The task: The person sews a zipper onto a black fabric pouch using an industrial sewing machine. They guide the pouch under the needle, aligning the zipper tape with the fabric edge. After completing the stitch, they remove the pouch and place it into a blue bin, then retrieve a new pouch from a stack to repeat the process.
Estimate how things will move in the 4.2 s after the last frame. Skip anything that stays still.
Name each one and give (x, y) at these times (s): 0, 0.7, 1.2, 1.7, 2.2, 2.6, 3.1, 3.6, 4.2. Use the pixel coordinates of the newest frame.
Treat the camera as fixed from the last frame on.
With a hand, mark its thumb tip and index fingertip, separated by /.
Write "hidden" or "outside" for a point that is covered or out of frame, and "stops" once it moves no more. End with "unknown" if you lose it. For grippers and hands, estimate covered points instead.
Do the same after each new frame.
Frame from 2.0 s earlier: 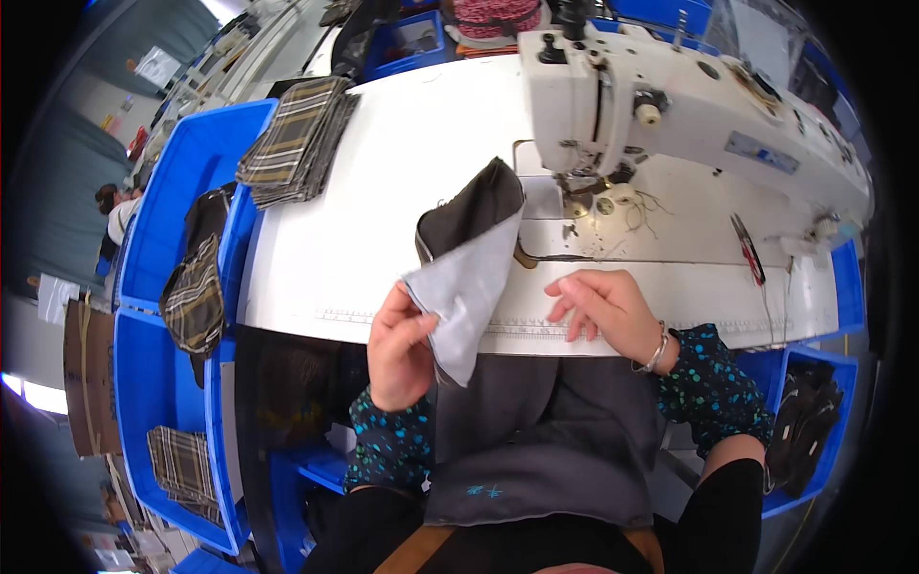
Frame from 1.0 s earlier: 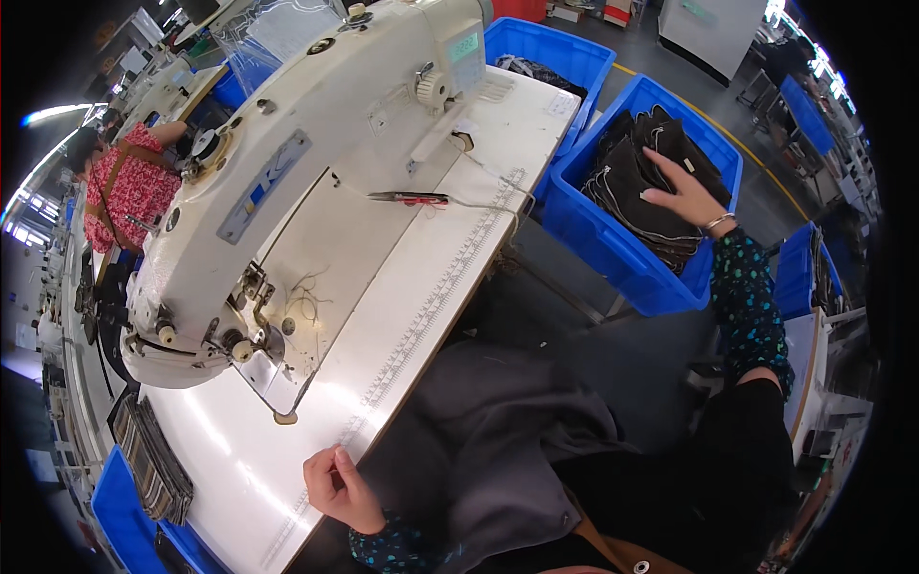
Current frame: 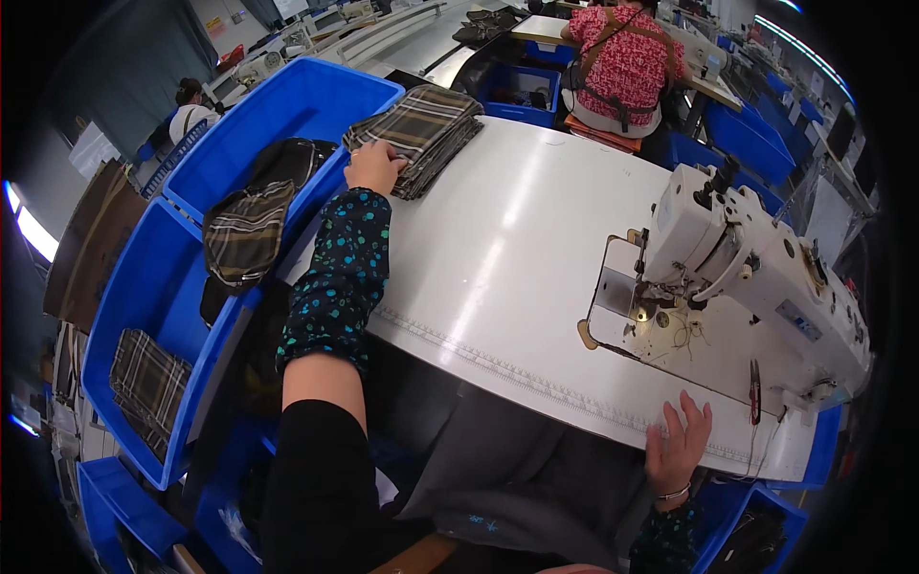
plaid fabric panel: (416, 125) (503, 290) (536, 312) stops
black zippered pouch with cream label: (246, 232) (246, 232) (245, 228) (336, 251) (542, 428) (603, 422) (590, 466) (636, 444) (598, 494)
left hand: (398, 160)/(387, 157) (524, 323)/(528, 298) (237, 220)/(234, 220) (213, 239)/(225, 236) (453, 400)/(463, 350) (504, 407)/(519, 373) (567, 426)/(598, 398) (531, 378)/(557, 350) (525, 431)/(549, 419)
right hand: (656, 433)/(669, 408) (516, 420)/(533, 376) (568, 409)/(591, 379) (568, 414)/(590, 374) (593, 413)/(587, 404) (676, 412)/(671, 402) (594, 437)/(599, 412) (681, 434)/(696, 424) (603, 460)/(620, 433)

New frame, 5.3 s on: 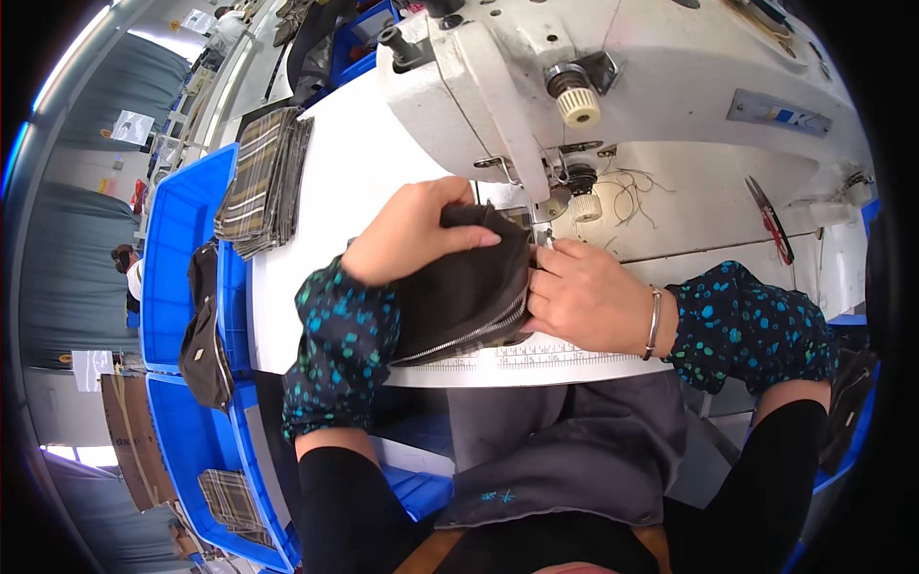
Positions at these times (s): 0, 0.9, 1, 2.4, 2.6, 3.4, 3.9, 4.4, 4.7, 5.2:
plaid fabric panel: (481, 346) (509, 347) (509, 347) hidden hidden hidden (502, 346) (507, 326) (509, 317) (506, 303)
black zippered pouch with cream label: (457, 287) (475, 286) (476, 286) (479, 318) (481, 315) (486, 318) (474, 297) (472, 278) (473, 265) (493, 257)
left hand: (487, 244)/(470, 222) (524, 219)/(518, 206) (525, 220)/(519, 207) (532, 250)/(527, 235) (536, 244)/(524, 229) (538, 241)/(525, 230) (516, 217)/(506, 210) (516, 197)/(512, 179) (526, 187)/(522, 170) (508, 188)/(492, 172)
right hand: (535, 330)/(542, 299) (547, 302)/(541, 288) (546, 306)/(541, 290) (562, 331)/(560, 304) (563, 327)/(560, 300) (561, 325)/(558, 297) (557, 300)/(543, 272) (562, 283)/(545, 253) (566, 277)/(546, 247) (565, 262)/(548, 234)

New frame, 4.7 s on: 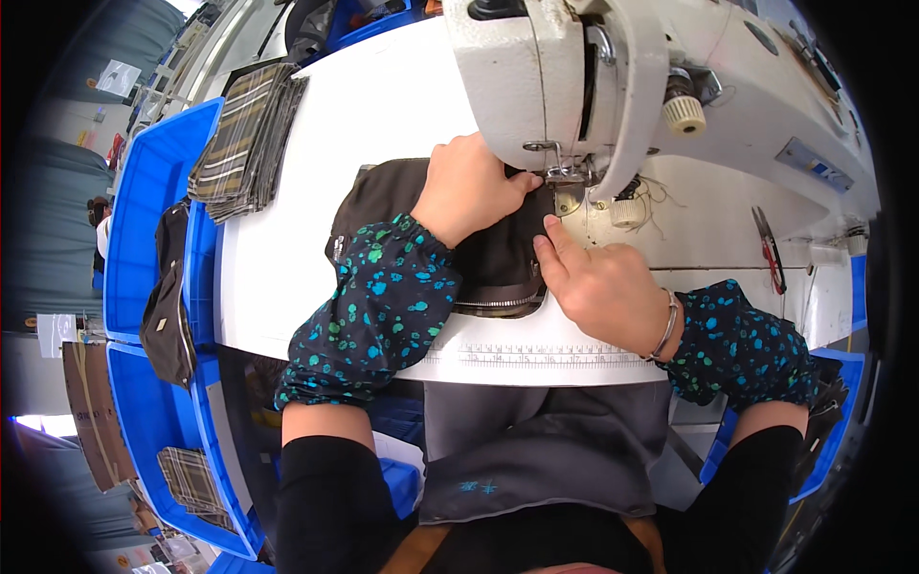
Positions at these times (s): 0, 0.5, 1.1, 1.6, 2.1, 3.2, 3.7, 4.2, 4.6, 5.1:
plaid fabric panel: (498, 310) (500, 295) hidden hidden hidden (373, 251) hidden hidden hidden hidden
black zippered pouch with cream label: (467, 251) (492, 246) (444, 218) (439, 220) (439, 221) (424, 184) (422, 193) (427, 192) (413, 200) (407, 201)
left hand: (531, 176)/(529, 159) (516, 175)/(501, 156) (518, 294)/(531, 246) (508, 294)/(538, 262) (518, 297)/(548, 257) (524, 241)/(538, 217) (508, 254)/(542, 226) (509, 256)/(539, 226) (516, 244)/(534, 206) (518, 226)/(530, 208)
right hand: (565, 276)/(548, 242) (566, 260)/(553, 229) (556, 310)/(554, 287) (557, 325)/(562, 302) (559, 323)/(566, 303) (562, 276)/(555, 249) (555, 295)/(544, 266) (553, 292)/(545, 266) (549, 270)/(548, 252) (551, 269)/(547, 254)

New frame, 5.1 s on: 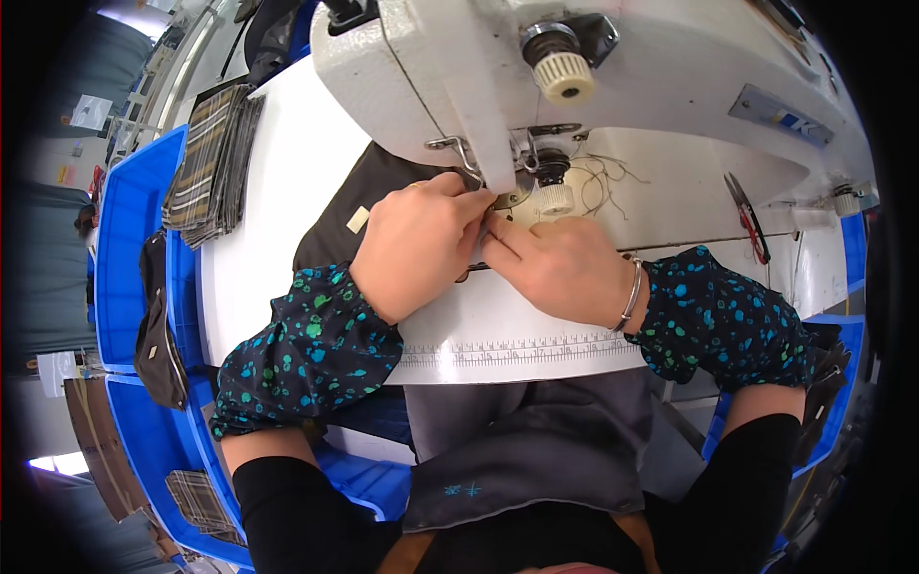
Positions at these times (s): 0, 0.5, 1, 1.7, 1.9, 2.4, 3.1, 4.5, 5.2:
plaid fabric panel: hidden hidden hidden (419, 338) (466, 346) (475, 331) (498, 353) (472, 190) (474, 248)
black zippered pouch with cream label: (359, 208) (355, 207) (355, 203) (379, 198) (412, 325) (421, 295) (428, 330) (403, 201) (383, 164)
left hand: (472, 221)/(484, 202) (464, 242)/(483, 204) (465, 239)/(485, 204) (484, 249)/(492, 209) (490, 236)/(492, 203) (457, 223)/(451, 220) (478, 254)/(493, 229) (471, 276)/(497, 252) (474, 219)/(490, 193)
right hand: (512, 261)/(506, 247) (514, 261)/(503, 242) (506, 265)/(515, 254) (521, 262)/(524, 251) (528, 250)/(526, 239) (522, 236)/(514, 220) (532, 351)/(527, 324) (529, 334)/(526, 310) (525, 278)/(523, 256)

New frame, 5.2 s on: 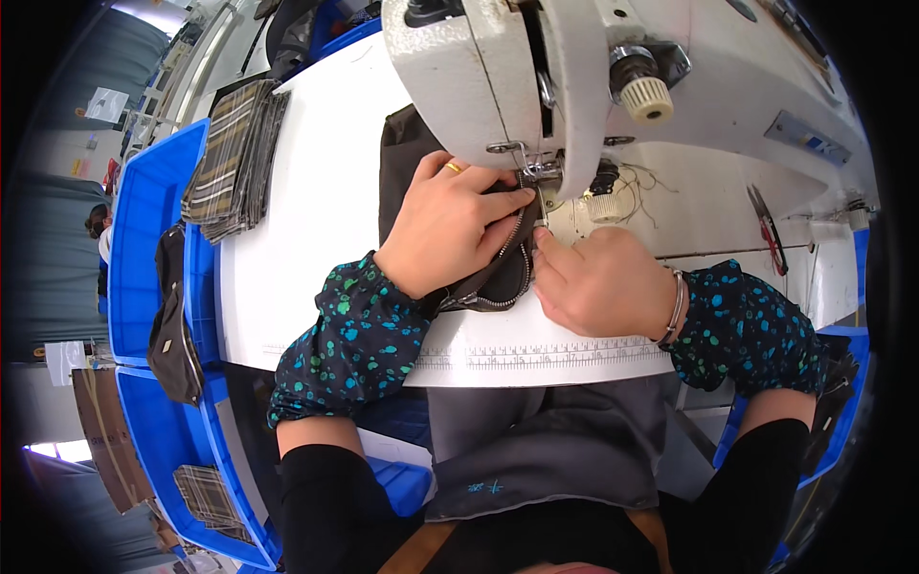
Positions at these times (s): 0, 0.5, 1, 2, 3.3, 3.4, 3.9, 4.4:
plaid fabric panel: (507, 252) (507, 293) (514, 288) (530, 278) hidden hidden hidden hidden
black zippered pouch with cream label: (416, 165) (459, 243) (445, 194) (450, 199) (419, 158) stops
left hand: (506, 223)/(523, 197) (472, 185)/(455, 175) (534, 292)/(554, 278) (478, 272)/(514, 223) (502, 241)/(530, 217) (499, 233)/(529, 207) (502, 230)/(524, 211) (497, 242)/(525, 212)
right hand: (555, 283)/(554, 261) (540, 258)/(539, 234) (543, 266)/(541, 251) (578, 294)/(566, 264) (551, 282)/(538, 249) (550, 269)/(533, 240) (552, 271)/(535, 242) (551, 266)/(541, 242)

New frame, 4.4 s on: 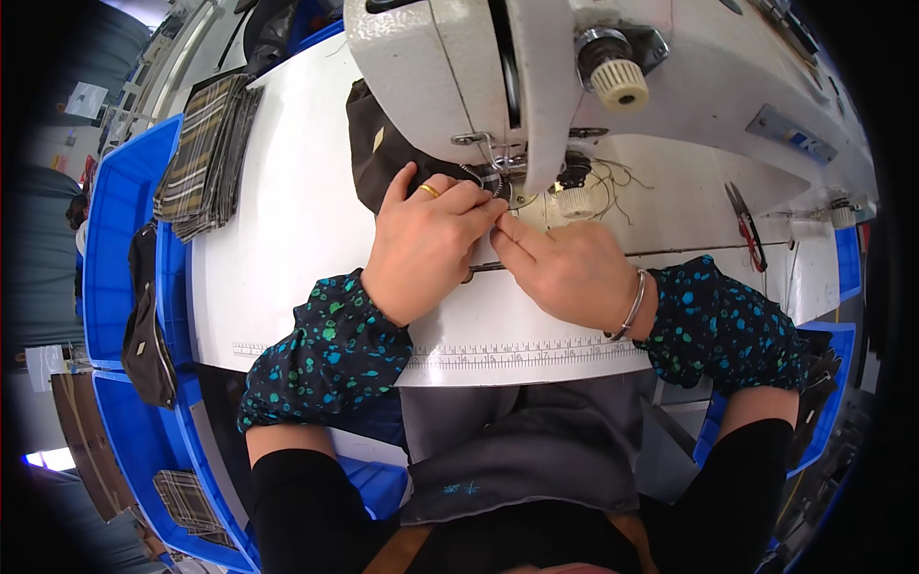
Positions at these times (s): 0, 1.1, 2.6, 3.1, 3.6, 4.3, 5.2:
black zippered pouch with cream label: (385, 151) (370, 175) (384, 221) (377, 223) (378, 208) (375, 202) (386, 197)
left hand: (468, 238)/(496, 208) (457, 239)/(486, 204) (473, 251)/(500, 225) (483, 242)/(502, 212) (440, 254)/(487, 205) (473, 248)/(502, 214) (472, 259)/(500, 237)
right hand: (522, 263)/(512, 239) (521, 261)/(513, 248) (521, 296)/(527, 279) (522, 283)/(520, 259) (522, 273)/(517, 246) (529, 278)/(519, 250) (526, 302)/(516, 272)

